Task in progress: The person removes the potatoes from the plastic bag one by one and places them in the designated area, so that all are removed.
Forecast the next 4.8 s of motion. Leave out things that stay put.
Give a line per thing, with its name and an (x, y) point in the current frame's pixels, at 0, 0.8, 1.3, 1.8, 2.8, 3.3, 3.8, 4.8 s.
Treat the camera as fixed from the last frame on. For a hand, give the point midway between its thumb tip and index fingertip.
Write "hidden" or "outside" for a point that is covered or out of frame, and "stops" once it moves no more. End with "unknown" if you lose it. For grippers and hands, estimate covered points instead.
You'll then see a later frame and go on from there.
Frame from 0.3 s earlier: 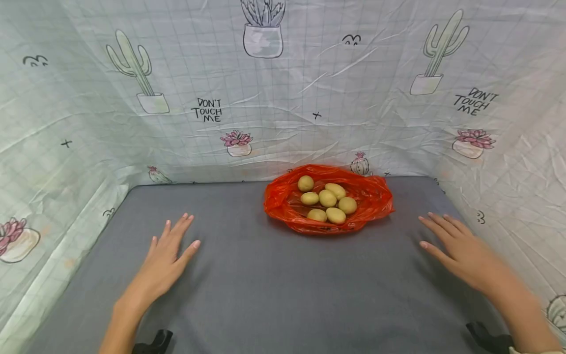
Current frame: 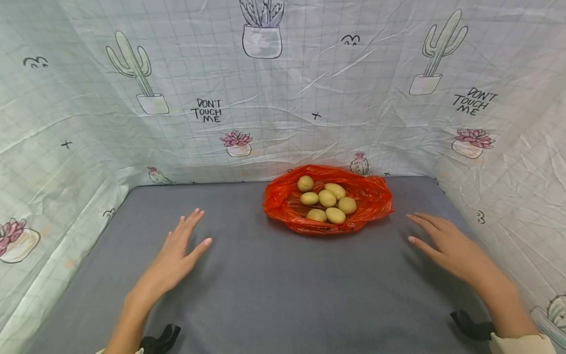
left hand: (205, 226) (255, 215) (273, 205) (281, 200) (301, 187) (303, 181) (303, 178) (308, 179)
right hand: (407, 229) (388, 199) (381, 192) (379, 191) (380, 195) stops

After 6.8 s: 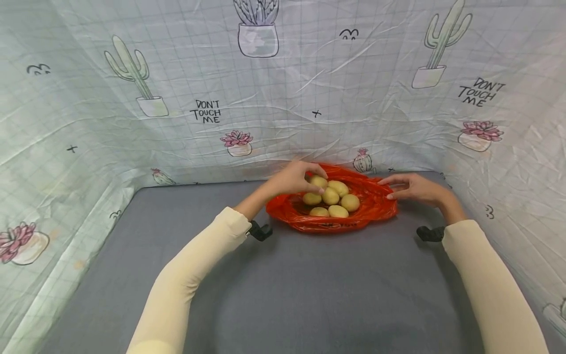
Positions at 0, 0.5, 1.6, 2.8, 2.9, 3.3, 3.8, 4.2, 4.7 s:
small round yellow potato: (318, 184) (312, 202) (280, 220) (219, 223) (216, 223) (205, 224) (201, 221) (196, 217) (190, 216)
left hand: (324, 187) (319, 205) (286, 222) (226, 226) (222, 225) (212, 226) (206, 224) (202, 220) (196, 219)

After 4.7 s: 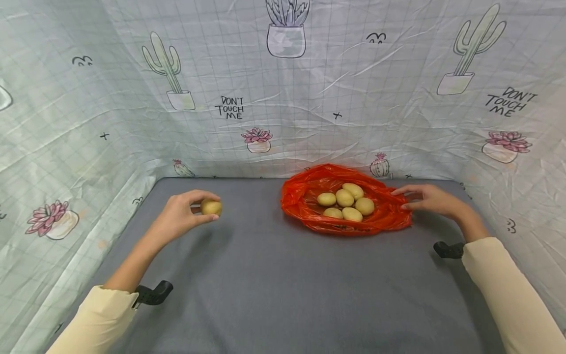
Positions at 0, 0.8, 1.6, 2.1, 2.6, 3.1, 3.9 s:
small round yellow potato: (211, 207) (213, 200) (223, 195) (221, 191) (220, 192) (219, 194) (215, 197)
left hand: (216, 211) (217, 203) (226, 196) (225, 191) (225, 189) (237, 180) (295, 189)

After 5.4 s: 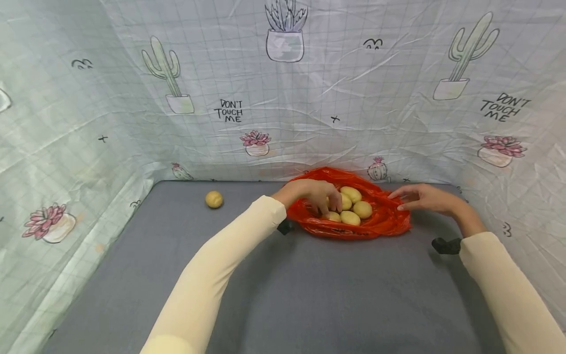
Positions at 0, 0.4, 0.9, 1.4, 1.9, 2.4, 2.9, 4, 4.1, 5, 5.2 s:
oval yellow potato: (332, 216) (333, 218) (334, 218) (333, 210) (325, 199) (322, 198) (313, 198) (291, 196) (288, 196) (271, 198) (267, 198)
left hand: (334, 214) (334, 218) (337, 221) (338, 212) (329, 204) (327, 203) (321, 205) (301, 199) (298, 198) (278, 199) (274, 199)

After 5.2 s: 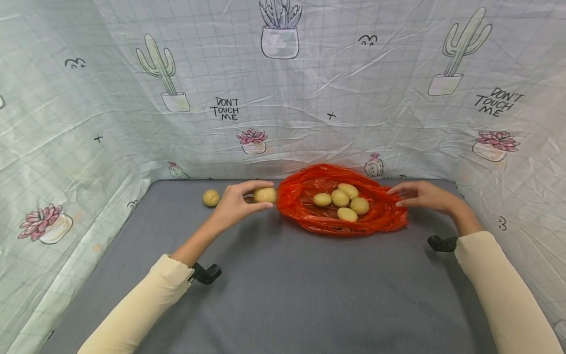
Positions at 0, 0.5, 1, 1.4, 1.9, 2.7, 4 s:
oval yellow potato: (264, 196) (261, 198) (255, 199) (253, 199) (247, 201) (241, 196) (231, 194)
left hand: (271, 197) (266, 199) (261, 201) (258, 200) (253, 202) (246, 198) (236, 195)

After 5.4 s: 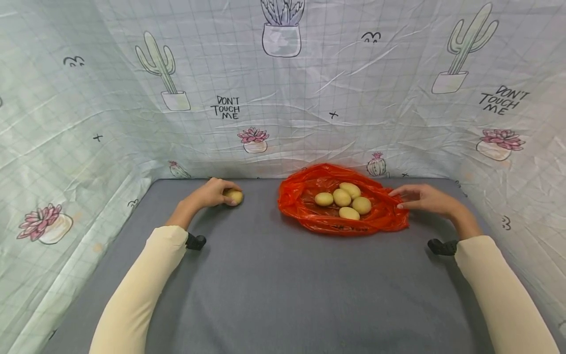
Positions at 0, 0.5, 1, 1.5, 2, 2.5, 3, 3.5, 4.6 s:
left hand: (237, 197) (235, 198) (233, 199) (255, 184) (280, 185) (298, 186) (313, 193) (321, 192) (326, 200)

